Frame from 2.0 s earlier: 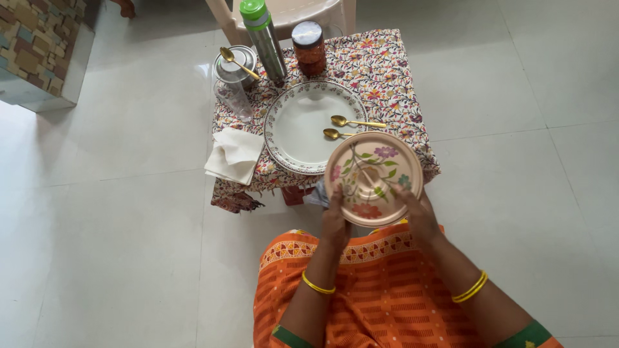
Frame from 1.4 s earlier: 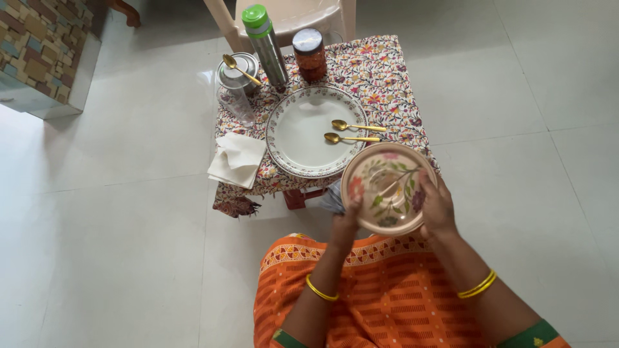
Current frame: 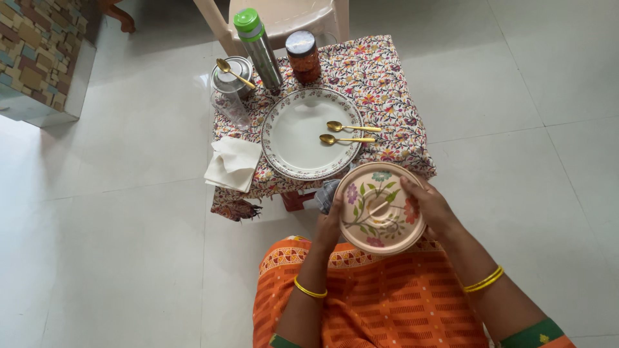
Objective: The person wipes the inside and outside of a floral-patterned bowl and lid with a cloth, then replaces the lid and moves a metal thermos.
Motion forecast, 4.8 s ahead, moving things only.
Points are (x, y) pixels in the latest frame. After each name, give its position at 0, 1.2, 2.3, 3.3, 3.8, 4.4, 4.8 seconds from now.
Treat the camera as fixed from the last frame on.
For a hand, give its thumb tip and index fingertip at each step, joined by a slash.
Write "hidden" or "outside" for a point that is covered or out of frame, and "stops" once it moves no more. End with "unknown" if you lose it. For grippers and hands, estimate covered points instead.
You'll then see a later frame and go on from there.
beige floral bowl with lid: (380, 208) (372, 198) (371, 201) (355, 191) (387, 201) (386, 207) (381, 192)
grey-blue checked cloth: (327, 195) hidden (391, 176) (373, 180) (367, 193) (394, 169) (354, 196)
left hand: (337, 196)/(350, 204) (336, 200)/(355, 192) (351, 205)/(349, 187) (323, 201)/(331, 183) (347, 206)/(357, 184) (356, 207)/(363, 186) (335, 205)/(342, 184)
right hand: (405, 179)/(394, 176) (430, 169)/(400, 169) (372, 201)/(373, 172) (380, 200)/(380, 171) (363, 217)/(359, 190) (392, 188)/(397, 162) (349, 224)/(341, 196)

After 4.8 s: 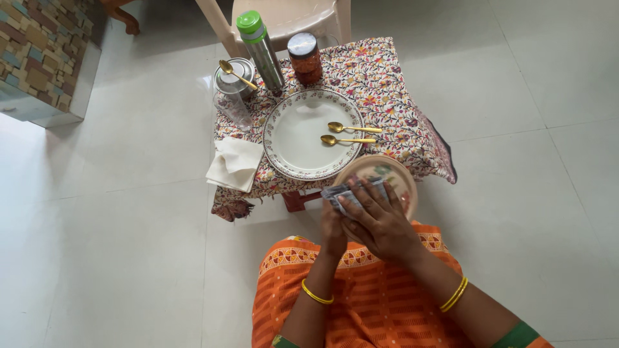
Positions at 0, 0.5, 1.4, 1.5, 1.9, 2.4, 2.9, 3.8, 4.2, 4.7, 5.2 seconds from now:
beige floral bowl with lid: (379, 191) (358, 188) (372, 205) (368, 198) (370, 185) (375, 214) (372, 184) (371, 183) (375, 199) (371, 191) (368, 198)
grey-blue checked cloth: (352, 195) (403, 180) (401, 175) (402, 173) (409, 172) (397, 179) (410, 171) (411, 170) (409, 172) (411, 167) (383, 174)
left hand: (333, 204)/(341, 184) (319, 206)/(336, 194) (334, 198)/(343, 196) (331, 199)/(341, 197) (337, 201)/(353, 199) (339, 203)/(349, 207) (336, 200)/(347, 191) (336, 196)/(354, 197) (341, 200)/(348, 212) (330, 200)/(351, 200) (343, 208)/(353, 205)
right hand: (348, 223)/(340, 196) (397, 191)/(404, 170) (401, 182)/(397, 170) (400, 181)/(398, 172) (403, 182)/(405, 167) (395, 188)/(388, 178) (402, 179)/(404, 166) (403, 183)/(404, 173) (402, 190)/(399, 181) (403, 186)/(397, 176) (383, 201)/(389, 163)

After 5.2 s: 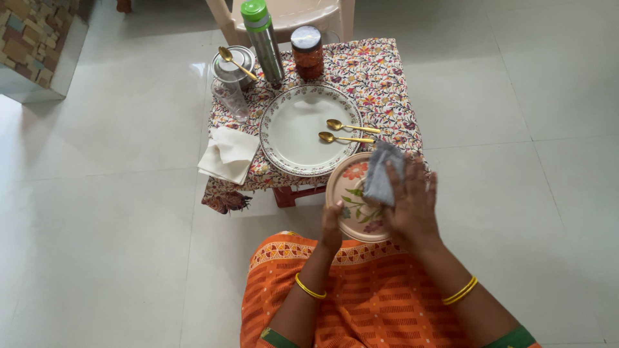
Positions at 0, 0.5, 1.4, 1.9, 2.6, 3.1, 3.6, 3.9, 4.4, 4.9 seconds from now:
beige floral bowl with lid: (366, 197) (346, 186) (368, 178) (369, 207) (375, 209) (357, 188) (349, 183) (359, 190) (361, 190) (365, 194)
grey-blue checked cloth: (384, 174) (362, 185) (414, 171) (399, 174) (411, 171) (405, 180) (412, 169) (360, 193) (361, 196) (359, 198)
left hand: (340, 205)/(350, 203) (320, 201)/(335, 196) (342, 205)/(349, 190) (334, 200)/(347, 202) (333, 196)/(354, 203) (327, 200)/(343, 196) (323, 202)/(333, 194) (331, 204)/(345, 195) (328, 203)/(343, 202) (335, 206)/(341, 191)
right hand: (382, 200)/(391, 163) (364, 212)/(366, 177) (403, 188)/(409, 175) (400, 190)/(393, 185) (408, 191)/(396, 196) (390, 194)/(388, 194) (403, 192)/(418, 164) (352, 231)/(355, 190) (383, 200)/(408, 168) (361, 215)/(365, 180)

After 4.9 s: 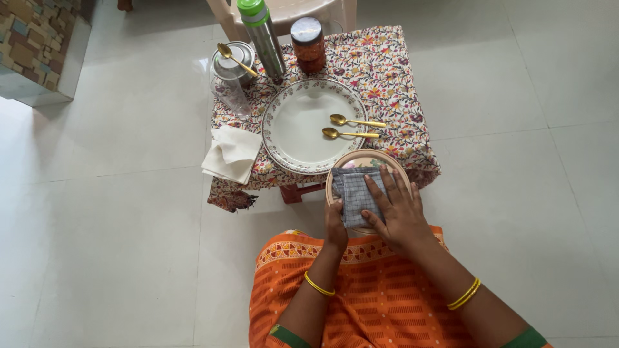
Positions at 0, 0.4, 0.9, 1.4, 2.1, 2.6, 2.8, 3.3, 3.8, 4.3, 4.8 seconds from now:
beige floral bowl with lid: (368, 190) (365, 187) (363, 187) (362, 187) (375, 187) (376, 195) (373, 193) (398, 174) (364, 200) (374, 176) (386, 218)
grey-blue checked cloth: (362, 196) (367, 192) (359, 195) (362, 188) (374, 190) (355, 177) (356, 175) (365, 185) (321, 161) (322, 182) (346, 179)
left hand: (338, 203)/(344, 188) (333, 200)/(347, 194) (336, 201)/(338, 181) (333, 199)/(348, 194) (353, 200)/(325, 173) (366, 198)/(358, 165) (370, 193)/(368, 165) (371, 205)/(375, 180) (306, 179)/(339, 172) (344, 194)/(353, 187) (348, 199)/(357, 199)
right hand: (364, 214)/(367, 178) (417, 177)/(448, 143) (357, 218)/(358, 180) (370, 203)/(375, 166) (399, 181)/(388, 179) (398, 179)/(387, 177) (398, 180)/(390, 172) (435, 169)/(423, 166) (403, 179)/(396, 198) (405, 183)/(408, 167) (407, 188)/(395, 188)

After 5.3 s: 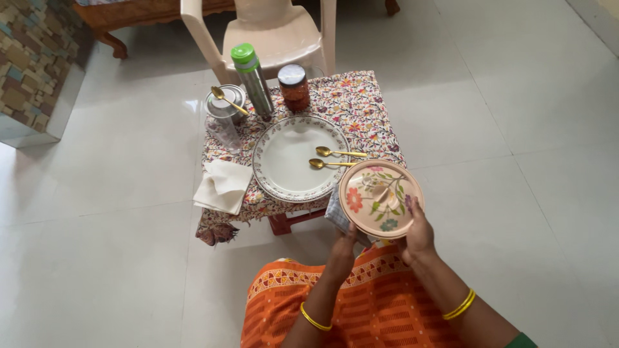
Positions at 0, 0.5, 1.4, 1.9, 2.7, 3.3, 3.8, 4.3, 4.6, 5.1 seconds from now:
beige floral bowl with lid: (381, 198) (354, 222) (357, 213) (363, 234) (384, 202) (343, 227) (360, 212) (352, 217) (348, 225) (363, 211)
grey-blue checked cloth: (337, 212) (306, 209) (307, 213) (316, 208) (344, 218) (296, 213) hidden hidden hidden (353, 261)
left hand: (349, 226)/(367, 227) (319, 222)/(335, 224) (322, 226)/(337, 226) (319, 227)/(333, 232) (355, 228)/(369, 229) (293, 220)/(325, 208) (315, 222)/(348, 213) (313, 219)/(333, 209) (302, 217)/(324, 207) (338, 225)/(349, 225)
right hand: (415, 200)/(398, 197) (385, 213)/(379, 207) (385, 216)/(374, 215) (388, 211)/(375, 218) (415, 207)/(401, 207) (379, 213)/(372, 231) (394, 199)/(383, 213) (385, 209)/(375, 212) (380, 211)/(373, 225) (398, 206)/(389, 220)

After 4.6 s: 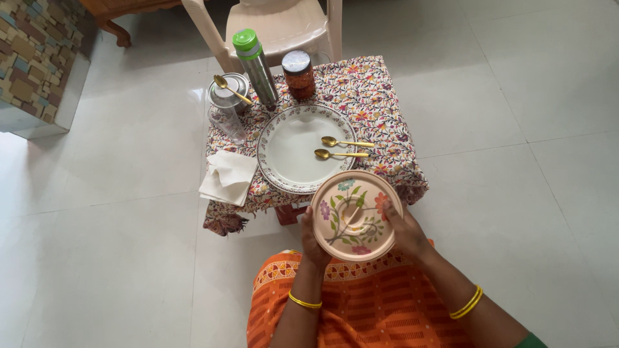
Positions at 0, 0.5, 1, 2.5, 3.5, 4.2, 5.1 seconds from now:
beige floral bowl with lid: (356, 216) (371, 201) (367, 206) (353, 202) (376, 215) (389, 214) (357, 206)
grey-blue checked cloth: hidden (360, 251) (367, 257) (354, 206) (364, 205) (358, 213) (387, 193)
left hand: (308, 208)/(331, 198) (345, 215)/(356, 214) (336, 214)/(349, 209) (324, 217)/(342, 210) (349, 224)/(357, 203) (349, 224)/(360, 204) (326, 222)/(338, 214)
right hand: (388, 201)/(381, 215) (407, 195)/(397, 209) (403, 197)/(392, 209) (350, 239)/(342, 219) (366, 220)/(367, 191) (354, 234)/(352, 203) (390, 200)/(386, 176)

